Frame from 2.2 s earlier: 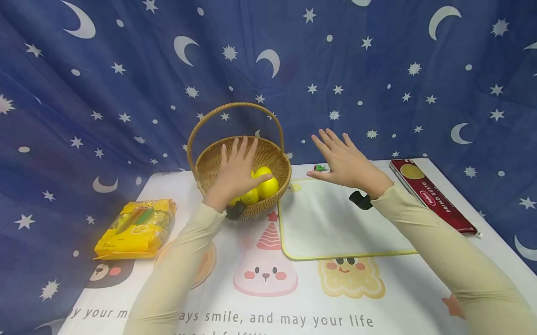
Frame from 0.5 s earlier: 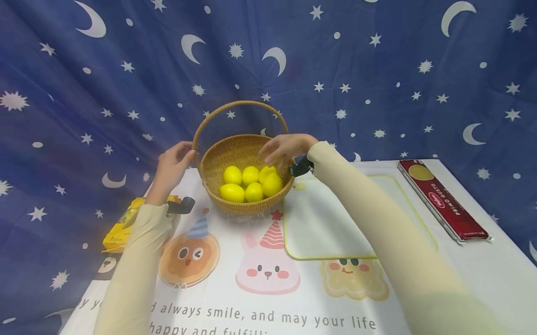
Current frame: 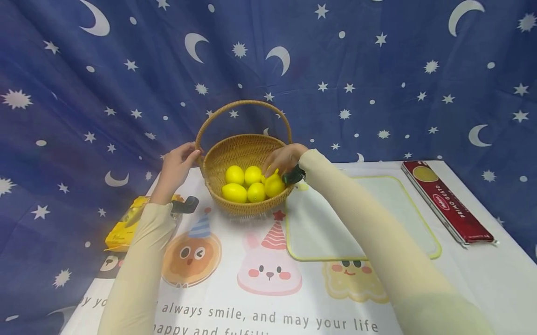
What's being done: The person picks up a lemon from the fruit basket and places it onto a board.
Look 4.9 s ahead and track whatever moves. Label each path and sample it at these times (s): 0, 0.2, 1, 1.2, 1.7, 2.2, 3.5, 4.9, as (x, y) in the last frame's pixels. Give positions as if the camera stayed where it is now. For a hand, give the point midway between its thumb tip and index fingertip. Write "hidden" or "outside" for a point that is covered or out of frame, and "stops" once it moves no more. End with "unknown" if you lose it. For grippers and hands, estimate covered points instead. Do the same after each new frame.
yellow lemon: (274, 186) (274, 189) (267, 193) (267, 193) (247, 197) (243, 197) (243, 197) (237, 193)
right hand: (262, 174) (263, 180) (258, 181) (259, 184) (248, 191) (242, 192) (242, 195) (234, 193)

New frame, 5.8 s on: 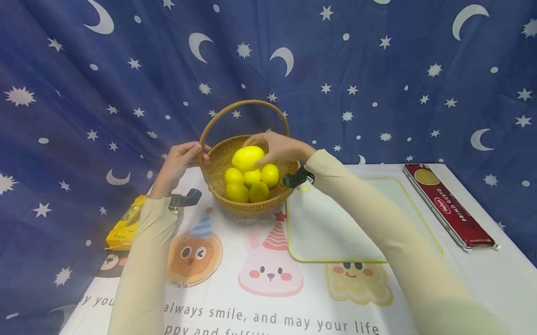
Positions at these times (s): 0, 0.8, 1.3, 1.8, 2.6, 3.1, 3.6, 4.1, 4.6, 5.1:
yellow lemon: (248, 158) (304, 153) (325, 167) (331, 179) (329, 185) stops
right hand: (248, 158) (307, 154) (328, 168) (332, 180) (330, 185) (329, 187) (329, 188) (330, 188) (331, 188) (339, 174)

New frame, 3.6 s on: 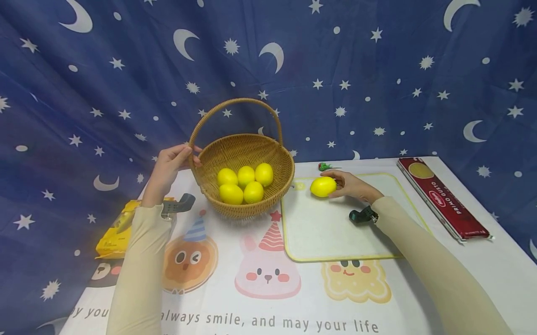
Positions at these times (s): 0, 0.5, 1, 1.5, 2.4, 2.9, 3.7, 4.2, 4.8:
right hand: (324, 186) (325, 186) (326, 185) (334, 171) (295, 138) (265, 138) (236, 166) (229, 178) (229, 189)

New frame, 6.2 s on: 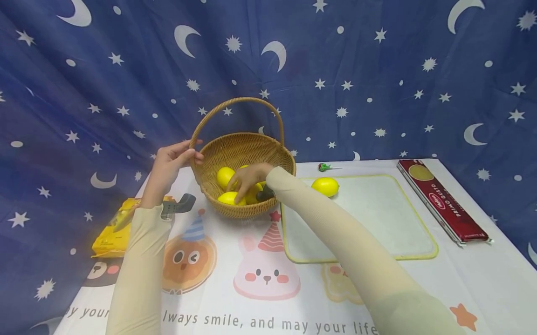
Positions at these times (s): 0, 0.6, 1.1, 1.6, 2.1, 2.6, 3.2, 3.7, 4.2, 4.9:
yellow lemon: (231, 198) (231, 194) (233, 194) (228, 193) (222, 179) (223, 159) (236, 150) (257, 154) (279, 162) (306, 169)
right hand: (229, 198) (226, 196) (229, 196) (225, 195) (218, 179) (221, 160) (233, 149) (256, 153) (277, 161) (305, 168)

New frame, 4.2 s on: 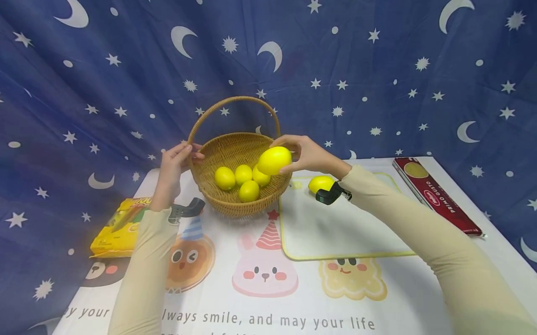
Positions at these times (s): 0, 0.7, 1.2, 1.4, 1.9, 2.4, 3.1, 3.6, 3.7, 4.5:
yellow lemon: (275, 160) (302, 167) (318, 172) (328, 170) (353, 167) (356, 176) (353, 183) stops
right hand: (274, 160) (301, 167) (318, 170) (328, 170) (352, 165) (356, 175) (352, 181) stops

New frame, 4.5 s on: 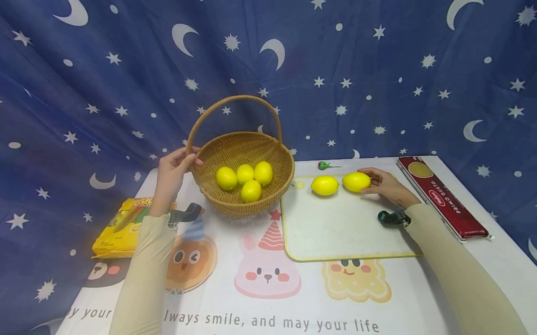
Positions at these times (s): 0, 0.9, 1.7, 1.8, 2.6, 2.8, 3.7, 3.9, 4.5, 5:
right hand: (357, 181) (357, 181) (356, 181) (356, 182) (358, 179) (358, 180) (356, 182) (356, 182) (358, 181) (366, 171)

